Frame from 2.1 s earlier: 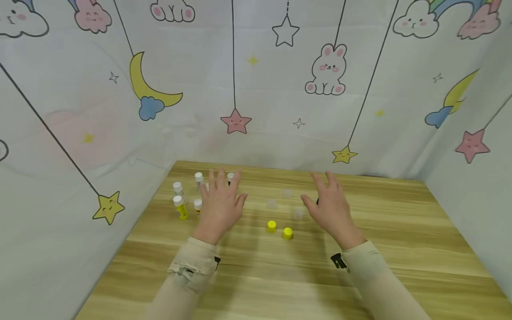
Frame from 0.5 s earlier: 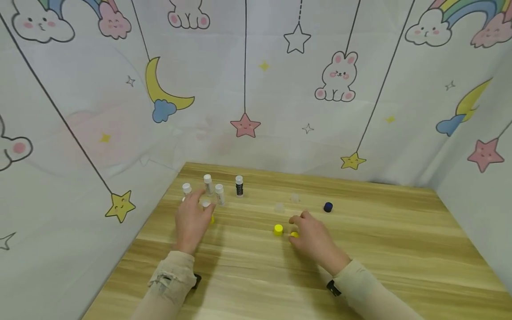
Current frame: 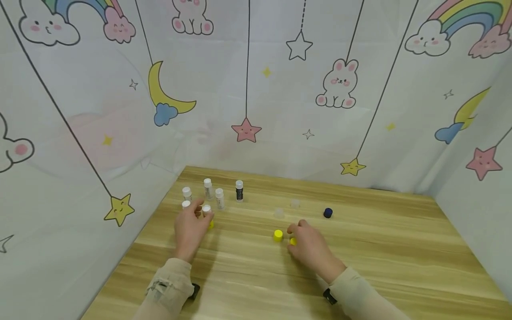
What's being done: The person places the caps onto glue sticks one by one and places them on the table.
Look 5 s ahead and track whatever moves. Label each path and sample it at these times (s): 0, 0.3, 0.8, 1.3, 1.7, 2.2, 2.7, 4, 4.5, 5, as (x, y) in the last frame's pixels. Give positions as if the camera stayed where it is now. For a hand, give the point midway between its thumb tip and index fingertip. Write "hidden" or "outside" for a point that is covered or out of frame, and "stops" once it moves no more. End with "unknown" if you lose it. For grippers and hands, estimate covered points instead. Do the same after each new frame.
yellow glue stick: (209, 218) (209, 218) (208, 217) (208, 217) (208, 215) (212, 213) (221, 207) (248, 199) (254, 200) (257, 200)
yellow cap: (293, 241) (293, 241) (292, 242) (291, 243) (291, 242) (295, 239) (300, 232) (314, 211) stops
left hand: (205, 206) (204, 209) (208, 216) (207, 216) (207, 215) (211, 211) (221, 205) (249, 195) (254, 196) (257, 195)
right hand: (283, 238) (283, 239) (285, 241) (285, 242) (285, 241) (288, 237) (292, 230) (303, 209) (307, 207) (307, 207)

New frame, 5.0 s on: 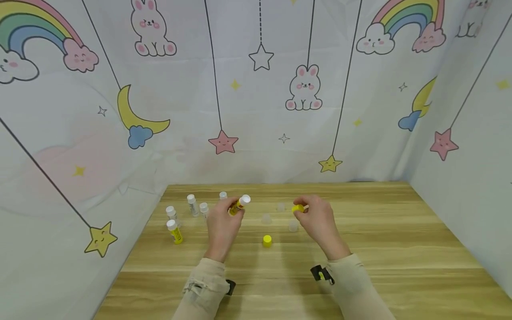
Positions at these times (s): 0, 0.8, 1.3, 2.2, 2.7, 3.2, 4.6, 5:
yellow glue stick: (238, 207) (246, 206) (251, 205) (257, 205) (260, 205) (261, 206) stops
yellow cap: (298, 208) (297, 207) (292, 204) (285, 201) (283, 201) (281, 202) stops
left hand: (238, 203) (247, 203) (251, 203) (254, 204) (255, 205) stops
right hand: (288, 207) (288, 205) (283, 203) (276, 200) (275, 200) stops

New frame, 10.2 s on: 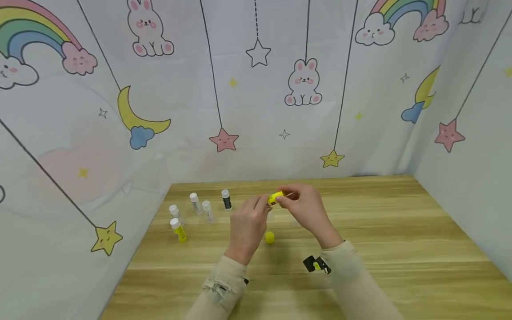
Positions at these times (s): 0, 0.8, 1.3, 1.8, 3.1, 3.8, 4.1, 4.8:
yellow glue stick: (271, 200) (279, 212) (288, 214) (295, 217) (317, 222) (334, 222) (340, 223) (355, 222)
yellow cap: (278, 196) (289, 204) (298, 207) (305, 209) (327, 213) (342, 213) (348, 213) (362, 213)
left hand: (265, 202) (256, 199) (248, 197) (240, 195) (217, 196) (213, 196) (210, 197) (207, 202)
right hand: (272, 194) (280, 202) (288, 205) (295, 208) (316, 214) (331, 213) (336, 213) (350, 213)

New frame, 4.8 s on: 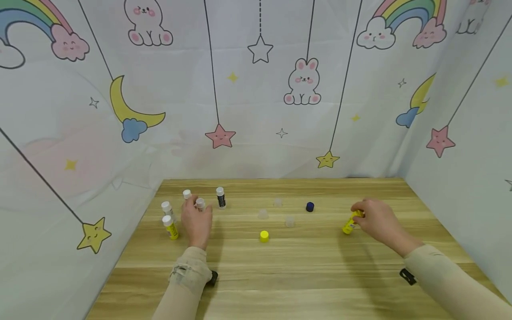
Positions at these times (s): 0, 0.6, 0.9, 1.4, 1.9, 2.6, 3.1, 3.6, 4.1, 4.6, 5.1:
yellow glue stick: (351, 224) (369, 225) (380, 225) (385, 228) stops
yellow cap: (358, 214) (375, 215) (385, 215) (390, 216) (389, 217) hidden hidden hidden (391, 219) stops
white glue stick: (202, 208) (202, 208) (202, 208) (201, 208) (202, 208) (202, 207) (203, 206) (207, 204) (210, 202) (212, 201) (217, 201)
left hand: (202, 200) (202, 203) (200, 204) (201, 205) (201, 204) (202, 203) (203, 203) (206, 201) (208, 199) (210, 199) (216, 199)
right hand: (346, 214) (363, 214) (371, 214) (378, 217) (376, 218) (376, 209) (362, 204) (346, 207) (327, 212) (313, 216) (300, 217)

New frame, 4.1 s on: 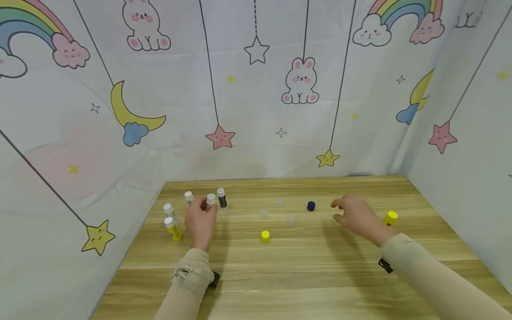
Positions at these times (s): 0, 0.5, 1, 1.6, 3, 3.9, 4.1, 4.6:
white glue stick: (210, 203) (211, 202) (216, 203) (220, 203) (228, 200) (234, 198) stops
clear plastic cap: (291, 221) (291, 221) (291, 221) (291, 221) (285, 214) (282, 205) (282, 203) (282, 199)
left hand: (209, 200) (211, 200) (216, 200) (219, 200) (227, 198) (234, 196) (234, 196) (237, 194)
right hand: (327, 211) (313, 216) (301, 217) (285, 219) (277, 214) (275, 204) (275, 202) (276, 195)

